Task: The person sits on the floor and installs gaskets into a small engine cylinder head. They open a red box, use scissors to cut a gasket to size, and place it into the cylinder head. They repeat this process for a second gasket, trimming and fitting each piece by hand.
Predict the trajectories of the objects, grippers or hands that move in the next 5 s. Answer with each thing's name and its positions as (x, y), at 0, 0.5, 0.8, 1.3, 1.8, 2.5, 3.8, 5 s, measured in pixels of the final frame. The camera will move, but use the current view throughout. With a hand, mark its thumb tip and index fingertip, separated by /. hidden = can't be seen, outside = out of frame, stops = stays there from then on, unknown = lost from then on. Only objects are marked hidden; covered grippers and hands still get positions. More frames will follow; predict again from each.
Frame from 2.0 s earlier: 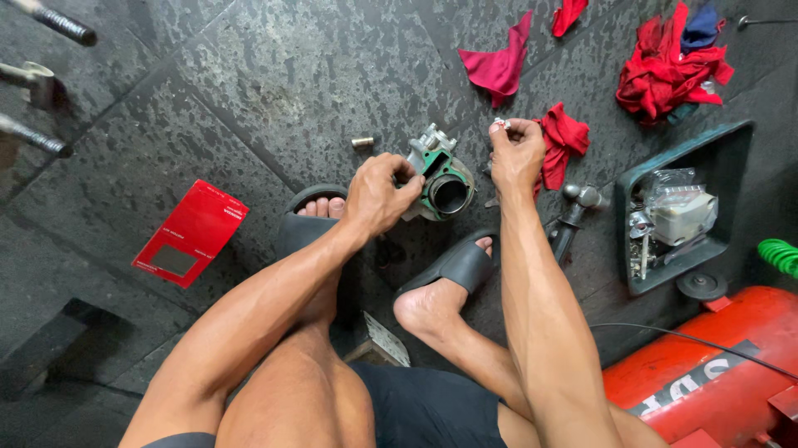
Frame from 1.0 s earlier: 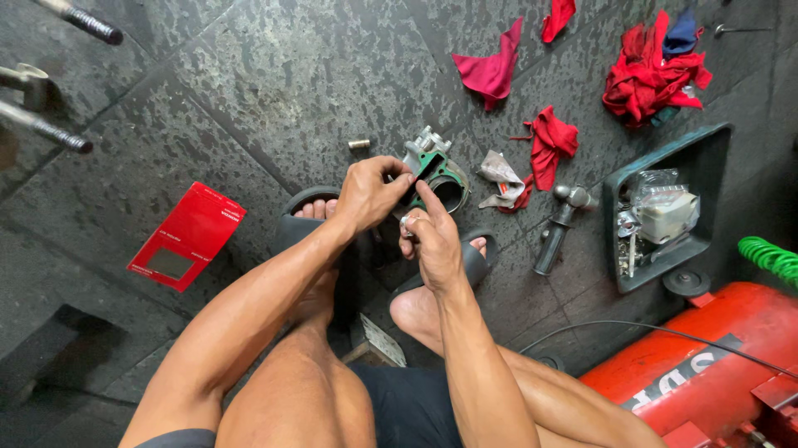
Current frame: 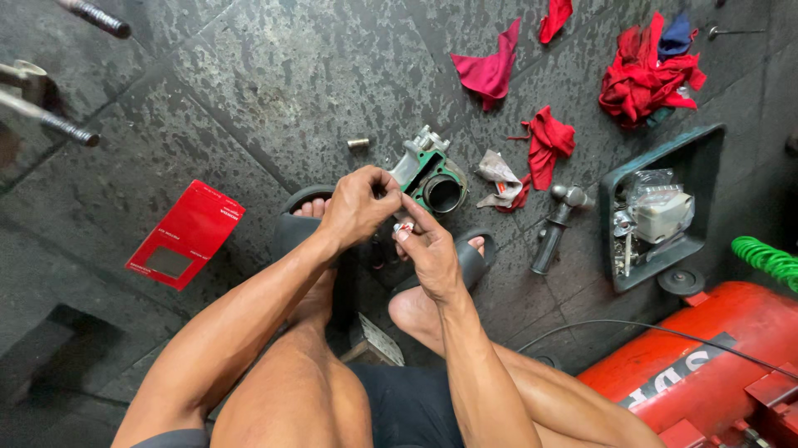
small crumpled glue tube: (403, 228) (433, 182) (433, 183) (422, 180) (423, 179) (426, 176) (425, 179) (401, 83)
left hand: (402, 187)/(396, 184) (388, 179)/(388, 181) (389, 178)/(387, 182) (385, 176)/(384, 181) (384, 176)/(383, 181) (385, 174)/(384, 180) (385, 172)/(385, 176) (401, 182)/(403, 189)
right hand: (397, 230)/(398, 192) (428, 186)/(435, 173) (428, 187)/(433, 176) (419, 185)/(422, 171) (419, 185)/(422, 171) (419, 178)/(425, 168) (420, 187)/(422, 171) (412, 197)/(411, 192)

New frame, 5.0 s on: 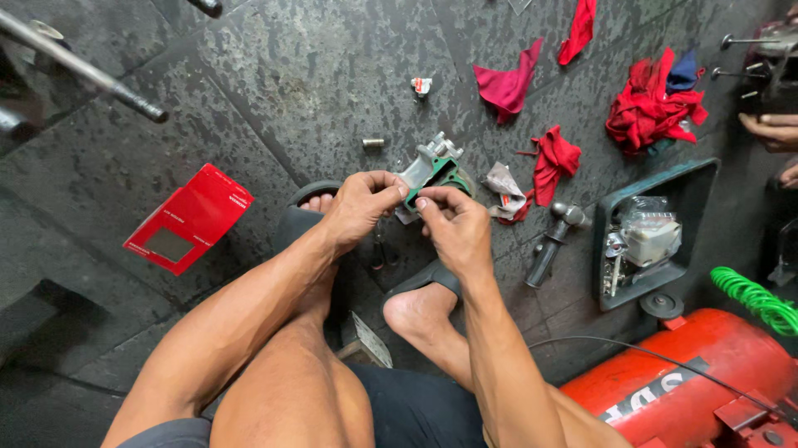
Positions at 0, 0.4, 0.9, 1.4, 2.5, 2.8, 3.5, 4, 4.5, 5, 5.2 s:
engine cylinder with green gasket: (435, 174) (435, 174) (445, 187) stops
left hand: (412, 185)/(412, 192) (420, 200)/(425, 198) (414, 217)/(419, 201) (415, 209)/(415, 199) (426, 201)/(424, 196) (435, 199)/(428, 200) (437, 203)/(421, 209) (434, 198)/(431, 197) stops
right hand: (420, 201)/(419, 196) (423, 199)/(423, 200) (459, 208)/(459, 209) (433, 215)/(435, 213) (433, 211)/(436, 203) (436, 216)/(434, 201) (432, 218)/(430, 199) (421, 234)/(432, 207) (419, 235)/(425, 202) (434, 225)/(435, 201) (431, 225)/(433, 199)

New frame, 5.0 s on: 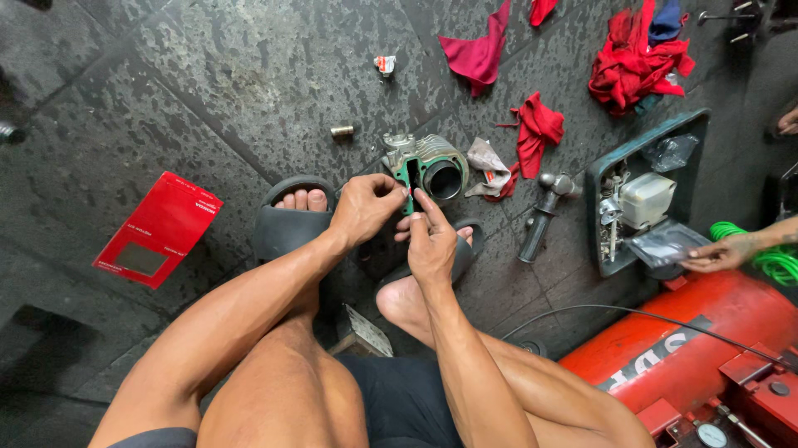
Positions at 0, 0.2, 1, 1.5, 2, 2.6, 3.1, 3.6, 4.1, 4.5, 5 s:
left hand: (412, 181)/(407, 186) (412, 178)/(407, 183) (413, 181)/(403, 188) (413, 182)/(410, 181) (412, 178)/(407, 179) (412, 181)/(407, 181) (413, 184)/(403, 189) (412, 182)/(404, 191) (360, 160)/(372, 158) (333, 142)/(328, 135) (233, 152)/(226, 153)
right hand: (416, 208)/(415, 183) (413, 208)/(414, 181) (409, 207)/(412, 179) (410, 218)/(416, 189) (404, 226)/(413, 191) (412, 222)/(415, 192) (414, 211)/(409, 182) (409, 209)/(414, 181) (479, 226)/(481, 209) (539, 201)/(537, 191) (376, 263)/(397, 257)

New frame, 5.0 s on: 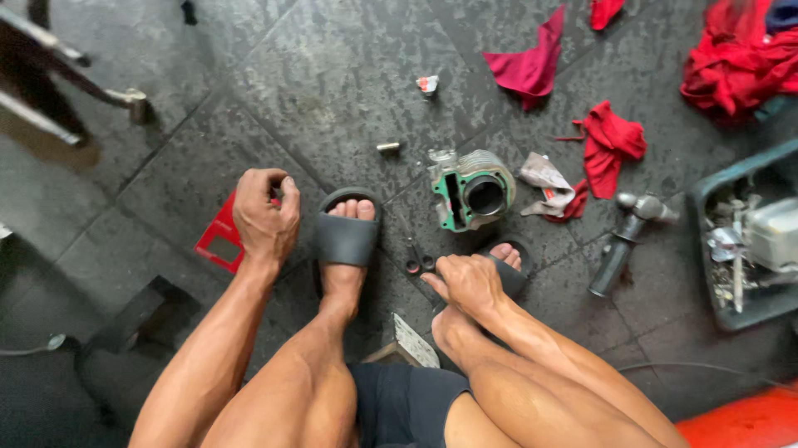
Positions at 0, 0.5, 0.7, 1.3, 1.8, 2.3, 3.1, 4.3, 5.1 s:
red cardboard box: (222, 239) (248, 211) (273, 204) (345, 220) (355, 240) (355, 235) (360, 196) (369, 198) (375, 199)
dark-handled scissors: (418, 259) (416, 249) (424, 248) (436, 271) (411, 273) (420, 277) (406, 271) (400, 279) (396, 273)
left hand: (291, 169)/(285, 170) (291, 202)/(232, 152) (303, 208)/(257, 157) (359, 222)/(341, 179) (363, 221)/(360, 213) (360, 213)/(369, 201) (354, 226)/(346, 233) (372, 249)/(367, 266) (373, 258)/(368, 270)
right hand: (425, 279)/(447, 275) (433, 263)/(441, 257) (437, 266)/(448, 258) (436, 297)/(450, 286) (419, 305)/(434, 286) (437, 306)/(444, 294) (426, 303)/(440, 297) (419, 309)/(418, 307) (417, 311)/(432, 294)

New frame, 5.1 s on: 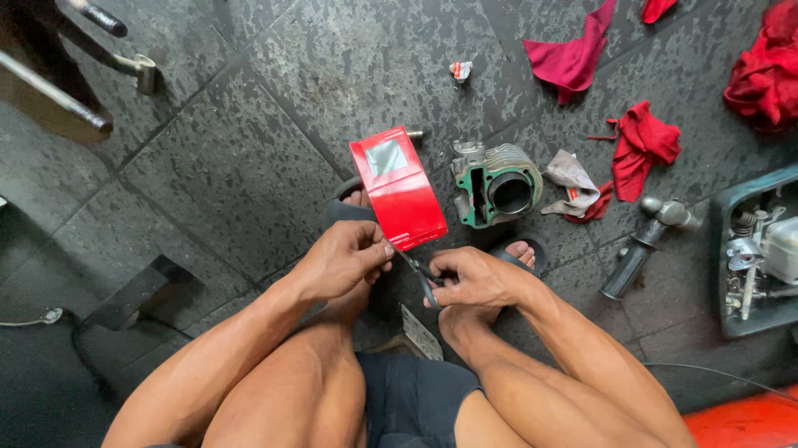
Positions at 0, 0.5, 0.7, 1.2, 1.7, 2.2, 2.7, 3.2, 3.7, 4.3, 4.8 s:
red cardboard box: (398, 189) (391, 180) (413, 181) (414, 177) (392, 130) outside outside stops
dark-handled scissors: (416, 268) (414, 258) (412, 262) (404, 258) (386, 218) (415, 147) (467, 178) (465, 196) (521, 230) (499, 228) (486, 230)
small red cardboard piece: hidden hidden hidden hidden hidden hidden (435, 199) (440, 209) (496, 235) (492, 199) (488, 208)
left hand: (392, 249)/(385, 261) (388, 233)/(392, 241) (392, 236)/(392, 244) (388, 233)/(391, 239) (368, 176)/(367, 186) (380, 154)/(388, 156) (428, 195)/(431, 208) (433, 206)/(437, 220) (492, 231)/(490, 243) (485, 195)/(486, 197) (484, 205)/(483, 210)
right hand: (432, 306)/(448, 289) (425, 298)/(441, 282) (419, 302)/(436, 286) (405, 296)/(420, 284) (392, 257)/(394, 246) (417, 171)/(408, 158) (447, 204)/(467, 157) (445, 220)/(468, 183) (498, 243)/(526, 213) (480, 262)/(487, 239) (473, 272)/(492, 261)

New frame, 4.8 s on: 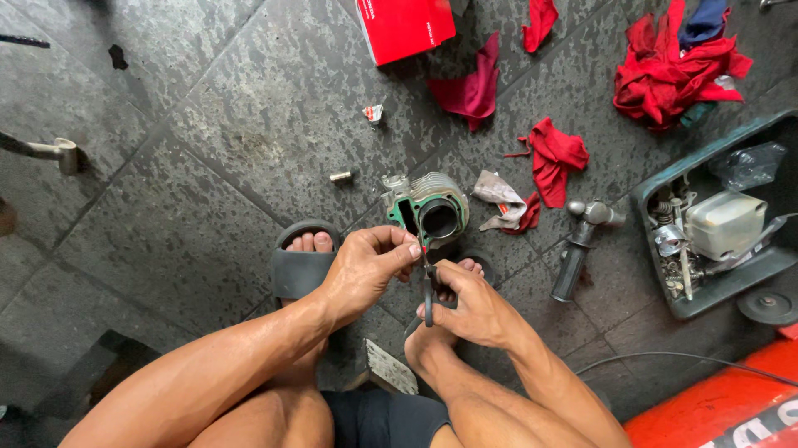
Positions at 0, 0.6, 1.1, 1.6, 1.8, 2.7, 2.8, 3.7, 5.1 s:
dark-handled scissors: (426, 269) (429, 276) (427, 275) (427, 281) (427, 280) (406, 243) (430, 227) (526, 177) (529, 157)
small red cardboard piece: (421, 249) (421, 252) (419, 251) (417, 260) (416, 260) (385, 242) (387, 242) (425, 233) (364, 206)
left hand: (416, 247)/(418, 251) (413, 250)/(415, 258) (408, 249)/(415, 253) (411, 258)/(407, 269) (410, 257)/(404, 271) (379, 239)/(381, 246) (379, 239)/(382, 247) (418, 227)/(419, 235) (359, 202)/(361, 206)
right hand: (419, 315)/(439, 299) (422, 315)/(445, 299) (426, 310)/(427, 302) (422, 322)/(446, 304) (421, 321)/(447, 302) (402, 275)/(405, 267) (422, 251)/(412, 217) (517, 196)/(546, 174) (481, 197)/(490, 186)

